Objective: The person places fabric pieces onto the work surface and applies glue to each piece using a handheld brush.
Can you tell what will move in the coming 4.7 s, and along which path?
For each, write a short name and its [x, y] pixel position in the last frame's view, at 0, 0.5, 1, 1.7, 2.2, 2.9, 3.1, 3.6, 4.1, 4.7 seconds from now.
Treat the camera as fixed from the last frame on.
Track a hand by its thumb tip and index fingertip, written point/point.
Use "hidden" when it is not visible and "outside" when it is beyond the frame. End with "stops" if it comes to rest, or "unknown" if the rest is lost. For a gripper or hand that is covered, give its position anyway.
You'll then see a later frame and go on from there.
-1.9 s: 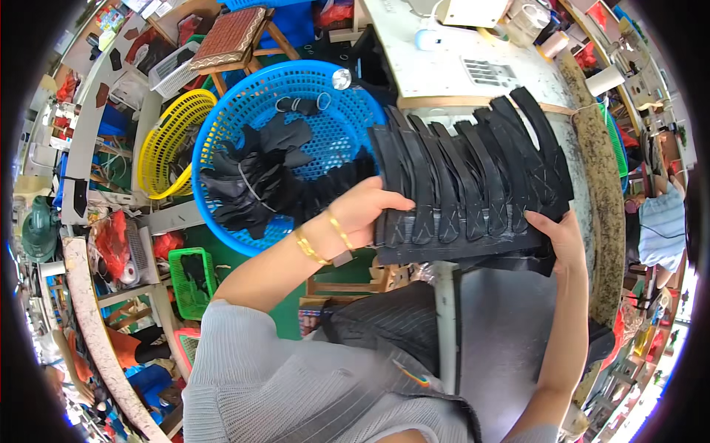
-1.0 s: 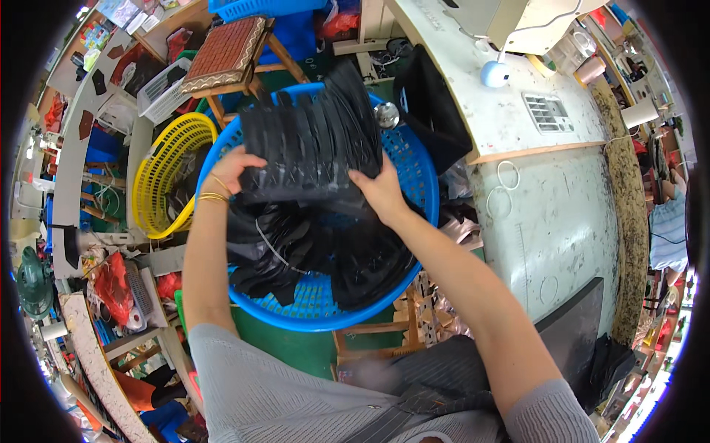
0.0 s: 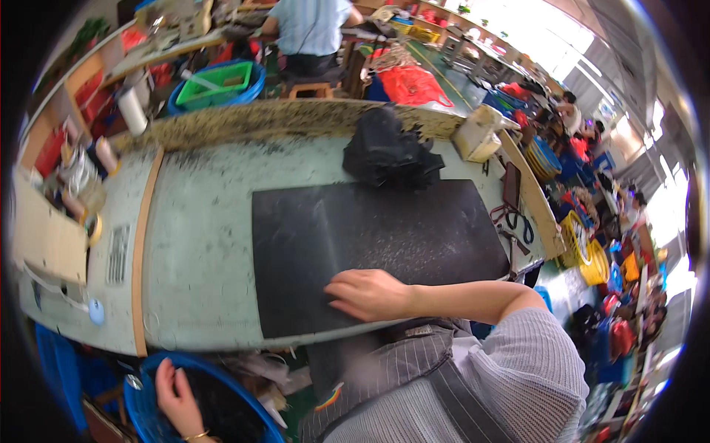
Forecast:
yellowed glue dispenser with bottle on top: [478, 133] [480, 132] [503, 146] [494, 205] [482, 201] [477, 183] stops
bundle of black fabric pieces: [375, 144] [375, 144] [375, 144] [375, 144] [375, 144] [377, 149] [376, 143] [363, 132] [359, 128] [326, 67]
left hand: [181, 374]/[166, 361] [368, 221]/[368, 197] [426, 207]/[429, 189] [477, 174]/[480, 167] [486, 178]/[488, 169] [380, 121]/[338, 118] [379, 125]/[355, 122] [348, 138]/[356, 138] [347, 124]/[356, 129] [290, 92]/[298, 85]
right hand: [338, 306]/[332, 291] [471, 140]/[495, 132] [502, 167]/[513, 158] [470, 220]/[479, 211] [510, 288]/[524, 281] [503, 176]/[524, 171] [455, 181]/[459, 163] [363, 161]/[375, 146] [355, 146]/[372, 133] [386, 117]/[365, 132]

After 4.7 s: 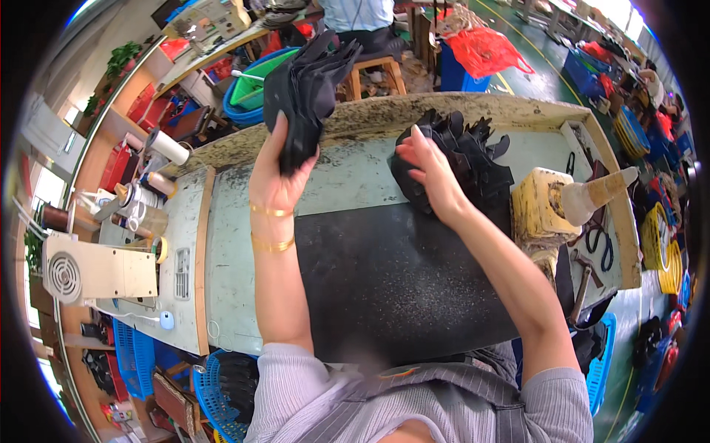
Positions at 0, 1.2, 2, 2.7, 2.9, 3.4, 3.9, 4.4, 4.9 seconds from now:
bundle of black fabric pieces: [302, 97] [408, 199] [403, 145] [442, 156] stops
black fabric piece: hidden hidden hidden [398, 131] [407, 174] [400, 171] [415, 296] [428, 296] [412, 289]
left hand: [281, 128]/[292, 113] [422, 258]/[356, 206] [407, 120]/[388, 123] [415, 161]/[405, 136] [413, 202]/[406, 166] [408, 195]/[399, 152] [399, 284]/[401, 271] [413, 284]/[417, 270] [407, 274]/[394, 257]
right hand: [413, 133]/[400, 143] [440, 278]/[447, 230] [569, 273]/[571, 263] [452, 135]/[437, 129] [434, 143]/[439, 118] [455, 121]/[459, 121] [586, 189]/[606, 197] [579, 183]/[604, 185] [545, 282]/[538, 262]

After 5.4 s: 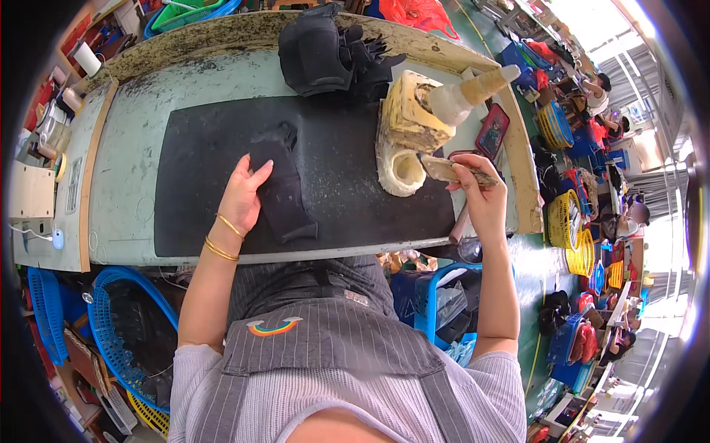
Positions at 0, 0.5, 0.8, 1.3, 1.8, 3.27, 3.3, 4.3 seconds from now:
wooden glue brush: [455, 172] [434, 169] [429, 201] [305, 128] [306, 141] [317, 162] [314, 166] [281, 161]
black fabric piece: [282, 186] [280, 182] [284, 179] [287, 179] [287, 181] [287, 177] [287, 177] [298, 185]
left hand: [269, 161]/[263, 148] [275, 169]/[254, 141] [277, 178]/[271, 154] [281, 183]/[273, 158] [281, 187]/[272, 160] [270, 170]/[254, 153] [269, 169]/[255, 153] [270, 169]/[272, 167]
right hand: [456, 168]/[455, 160] [438, 149]/[435, 155] [440, 180]/[438, 183] [308, 119]/[311, 125] [308, 130]/[313, 137] [313, 164]/[318, 168] [313, 167]/[318, 171] [283, 165]/[290, 162]

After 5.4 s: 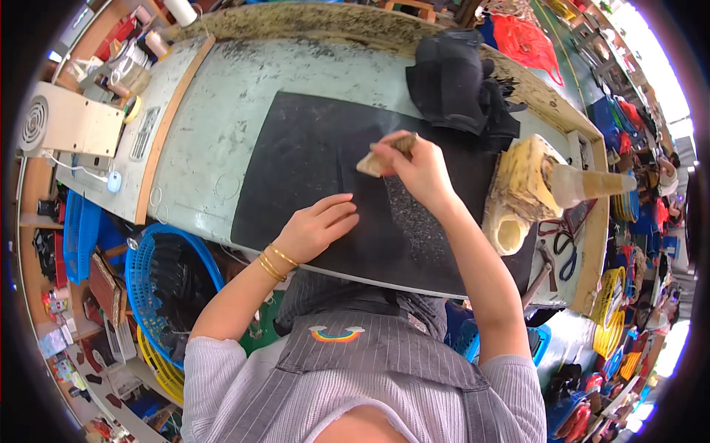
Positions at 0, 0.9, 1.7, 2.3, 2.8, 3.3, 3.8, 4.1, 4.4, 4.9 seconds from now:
wooden glue brush: [385, 155] [386, 154] [481, 89] [557, 250] [528, 233] [422, 146] [424, 192] [423, 245] [406, 156] [402, 182]
black fabric piece: [366, 194] [371, 204] [232, 57] stops
black fabric piece: hidden hidden [444, 66] [445, 151] [377, 199] stops
left hand: [340, 225]/[354, 217] [338, 217]/[348, 208] [381, 45]/[374, 43] [383, 174]/[387, 152] [363, 181]/[347, 156] [370, 198]/[369, 174] [366, 198]/[365, 175] [363, 184]/[351, 160] [357, 181]/[358, 181] [359, 172]/[361, 176]
right hand: [380, 153]/[381, 157] [381, 149]/[383, 148] [461, 77]/[489, 75] [536, 238]/[554, 232] [535, 217]/[531, 217] [414, 137]/[421, 141] [418, 184]/[418, 183] [414, 240]/[415, 238] [401, 150]/[402, 150] [388, 191]/[393, 184]

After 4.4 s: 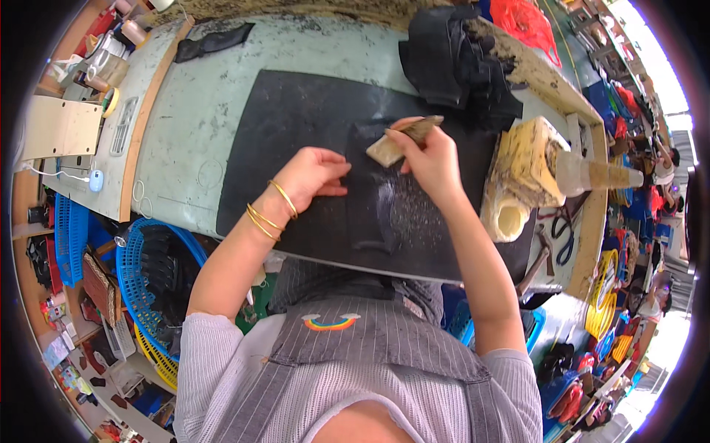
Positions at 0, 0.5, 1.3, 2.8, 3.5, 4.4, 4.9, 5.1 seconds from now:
wooden glue brush: [402, 140] [398, 169] [539, 228] [387, 109] [467, 117] [530, 180] [524, 216] [425, 142]
black fabric piece: [372, 186] [373, 181] [388, 92] [367, 174] [210, 47] stops
black fabric piece: hidden hidden hidden hidden [434, 41] [359, 239] [362, 181] [359, 188]
left hand: [348, 167]/[349, 166] [351, 157]/[352, 161] [354, 134]/[350, 122] [330, 188]/[342, 181] [244, 30]/[233, 29] [315, 212]/[281, 200] [350, 161]/[340, 142] [350, 164]/[330, 136]
right hand: [396, 133]/[396, 133] [383, 179]/[388, 171] [544, 219]/[537, 216] [378, 98]/[381, 102] [455, 87]/[468, 85] [532, 167]/[536, 154] [532, 201]/[522, 198] [422, 130]/[418, 130]

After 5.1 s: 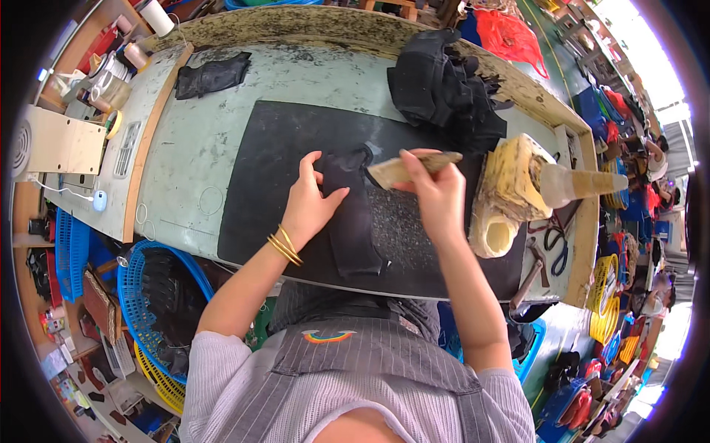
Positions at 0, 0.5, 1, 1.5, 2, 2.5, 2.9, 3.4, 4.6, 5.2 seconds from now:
wooden glue brush: [413, 167] [386, 148] [395, 210] [391, 177] [343, 200] [366, 236] [450, 245] [435, 187] [405, 135] [449, 70]
black fabric piece: [353, 213] [347, 206] [349, 208] [349, 211] [345, 211] [346, 214] [354, 213] [352, 211] [337, 198] [206, 88]
left hand: [344, 191]/[325, 164] [343, 212]/[329, 182] [340, 206]/[316, 173] [326, 200]/[326, 197] [326, 196]/[330, 193] [333, 191]/[332, 197] [341, 201]/[340, 195] [315, 224]/[330, 218] [299, 209]/[306, 202] [296, 69]/[287, 63]
right hand: [409, 156]/[406, 156] [378, 143]/[384, 146] [389, 217]/[389, 217] [388, 168]/[387, 167] [336, 211]/[340, 200] [354, 237]/[361, 234] [444, 241]/[444, 237] [441, 170]/[433, 170] [400, 124]/[404, 128] [428, 79]/[452, 82]

